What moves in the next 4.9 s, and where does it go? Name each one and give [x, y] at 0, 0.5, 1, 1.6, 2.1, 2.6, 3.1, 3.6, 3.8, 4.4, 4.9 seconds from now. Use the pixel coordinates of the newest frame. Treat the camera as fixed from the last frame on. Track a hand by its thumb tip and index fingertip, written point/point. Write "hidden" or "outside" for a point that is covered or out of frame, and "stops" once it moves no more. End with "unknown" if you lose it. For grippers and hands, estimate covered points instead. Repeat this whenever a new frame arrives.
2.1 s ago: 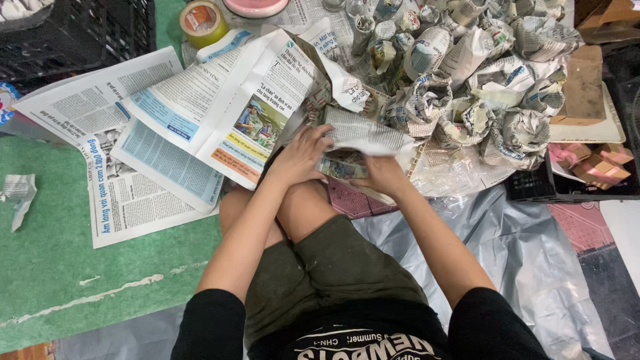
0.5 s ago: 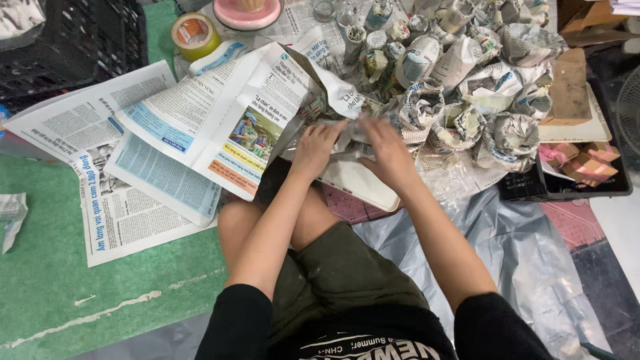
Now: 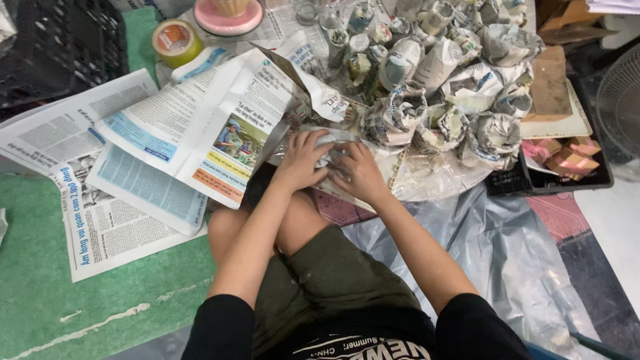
brown ceramic cup: hidden hidden hidden hidden hidden hidden [302, 206] [311, 186] [310, 171] [308, 195] [297, 203]
newspaper piece with green photo and red headline: [335, 147] [342, 149] [346, 157] [316, 141] [311, 141] [325, 157] [343, 199] [336, 194] [333, 175] [321, 185] [317, 205]
left hand: [327, 169]/[332, 145] [321, 159]/[330, 138] [311, 173]/[327, 143] [313, 155]/[298, 126] [311, 149]/[314, 146] [309, 156]/[296, 146] [282, 213]/[305, 195] [296, 199]/[290, 178] [298, 191]/[289, 169] [277, 199]/[282, 180] [261, 199]/[285, 179]
right hand: [336, 177]/[339, 164] [359, 169]/[363, 157] [359, 172]/[379, 157] [325, 156]/[331, 133] [330, 149]/[333, 137] [345, 161]/[347, 164] [396, 188]/[380, 179] [352, 244]/[347, 226] [346, 224]/[345, 197] [313, 228]/[323, 188] [409, 163]/[408, 137]

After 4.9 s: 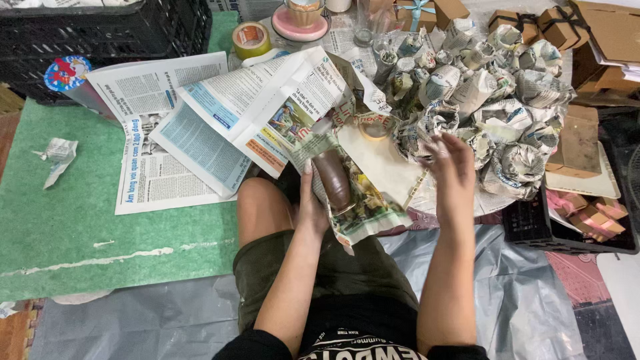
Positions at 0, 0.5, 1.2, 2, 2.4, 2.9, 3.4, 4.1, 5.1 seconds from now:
brown ceramic cup: [333, 179] [353, 168] hidden hidden hidden hidden hidden hidden hidden
newspaper piece with green photo and red headline: [350, 185] [357, 180] [368, 159] [359, 157] [376, 159] [368, 153] [364, 154] [365, 147] [375, 151]
left hand: [306, 166]/[326, 159] [328, 146]/[354, 154] [356, 149]/[366, 145] [353, 160]/[375, 160] [353, 148]/[358, 139] [351, 146]/[364, 142] [356, 148]/[368, 151] [354, 150]/[375, 155] [384, 162]/[352, 143]
right hand: [441, 152]/[444, 134] [393, 183]/[365, 191] [365, 174]/[366, 164] [357, 160]/[364, 128] [393, 144]/[388, 130] [370, 154]/[384, 124] [376, 167]/[388, 126] [371, 175]/[383, 173] [398, 161]/[384, 158]

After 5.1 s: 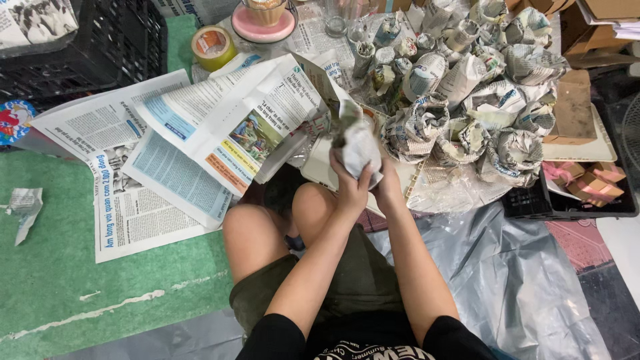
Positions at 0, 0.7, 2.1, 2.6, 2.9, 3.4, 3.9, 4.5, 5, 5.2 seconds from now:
newspaper piece with green photo and red headline: [358, 152] [367, 157] [350, 148] [356, 152] [353, 148] [351, 159] [349, 153] [338, 151] [361, 164] [368, 166]
left hand: [369, 166]/[333, 149] [381, 163]/[361, 146] [348, 151]/[343, 133] [353, 150]/[345, 129] [366, 163]/[343, 128] [339, 143]/[333, 138] [340, 147]/[338, 141] [359, 160]/[332, 141] [381, 180]/[356, 147] [386, 183]/[364, 146]
right hand: [384, 158]/[370, 156] [386, 158]/[375, 155] [360, 160]/[358, 149] [367, 161]/[365, 151] [362, 154]/[361, 146] [359, 211]/[401, 181] [375, 150]/[381, 151] [367, 147]/[356, 143] [370, 158]/[360, 160] [374, 150]/[361, 153]

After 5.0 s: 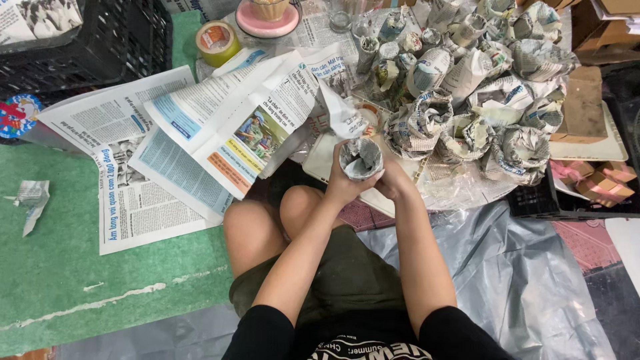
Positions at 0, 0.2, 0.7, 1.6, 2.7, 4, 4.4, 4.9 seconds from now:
newspaper piece with green photo and red headline: [360, 160] [367, 162] [373, 160] [374, 169] [368, 170] [368, 155] [367, 152] [371, 160]
left hand: [379, 176]/[354, 142] [384, 180]/[363, 142] [385, 179]/[364, 154] [362, 160]/[365, 148] [384, 182]/[374, 144] [379, 164]/[368, 131] [381, 161]/[366, 132] [391, 165]/[368, 138]
right hand: [370, 154]/[360, 156] [374, 146]/[361, 149] [383, 148]/[370, 141] [414, 154]/[401, 157] [386, 155]/[369, 153] [355, 192]/[384, 172] [343, 179]/[375, 156] [372, 170]/[359, 161]

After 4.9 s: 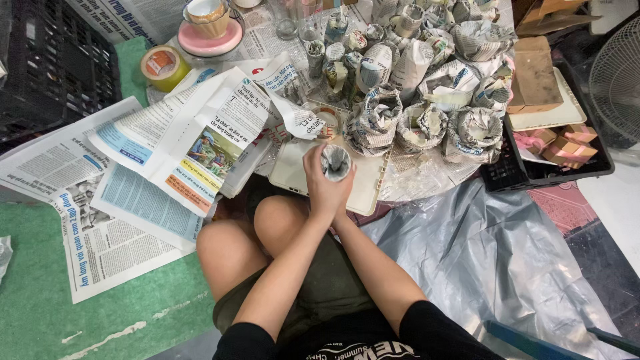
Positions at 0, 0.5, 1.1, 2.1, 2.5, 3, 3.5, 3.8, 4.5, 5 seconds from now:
newspaper piece with green photo and red headline: [335, 163] [382, 180] [436, 155] outside outside outside outside outside outside outside
left hand: [352, 166]/[324, 143] [400, 186]/[373, 159] [448, 171]/[444, 132] outside outside [382, 12]/outside outside outside [368, 10]/outside outside
right hand: [340, 171]/[327, 164] [395, 178]/[380, 169] [412, 166]/[444, 150] outside [383, 6]/outside [398, 6]/outside [392, 16]/outside [383, 8]/outside outside outside

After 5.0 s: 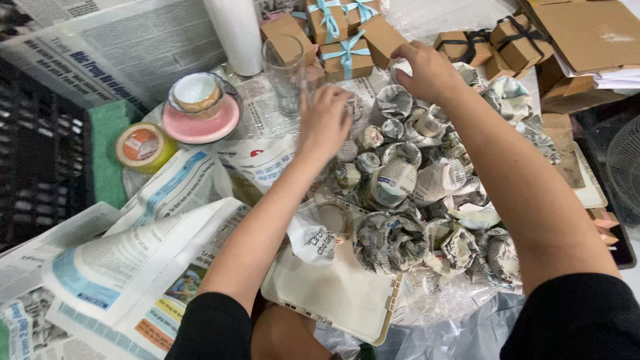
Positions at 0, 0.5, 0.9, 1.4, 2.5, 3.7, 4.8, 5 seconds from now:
small clear drinking glass: [321, 102] [327, 104] [333, 95] [312, 153] [329, 248] hidden [320, 218] [324, 221]
newspaper sheet with red SAIGON masthead: [268, 180] [268, 180] [268, 180] [268, 180] [268, 180] [285, 228] [212, 213] [222, 218]
left hand: [350, 114]/[350, 98] [308, 172]/[302, 163] [308, 170]/[306, 148] [318, 237]/[269, 186] [232, 245]/[230, 237] [276, 331]/[259, 309] [213, 255]/[205, 242] [223, 266]/[210, 250]
right hand: [400, 75]/[396, 57] [327, 101]/[330, 87] [333, 90]/[337, 83] [315, 238]/[318, 224] [306, 320]/[316, 286] [349, 325]/[350, 302] [305, 269]/[322, 246] [308, 289]/[321, 266]

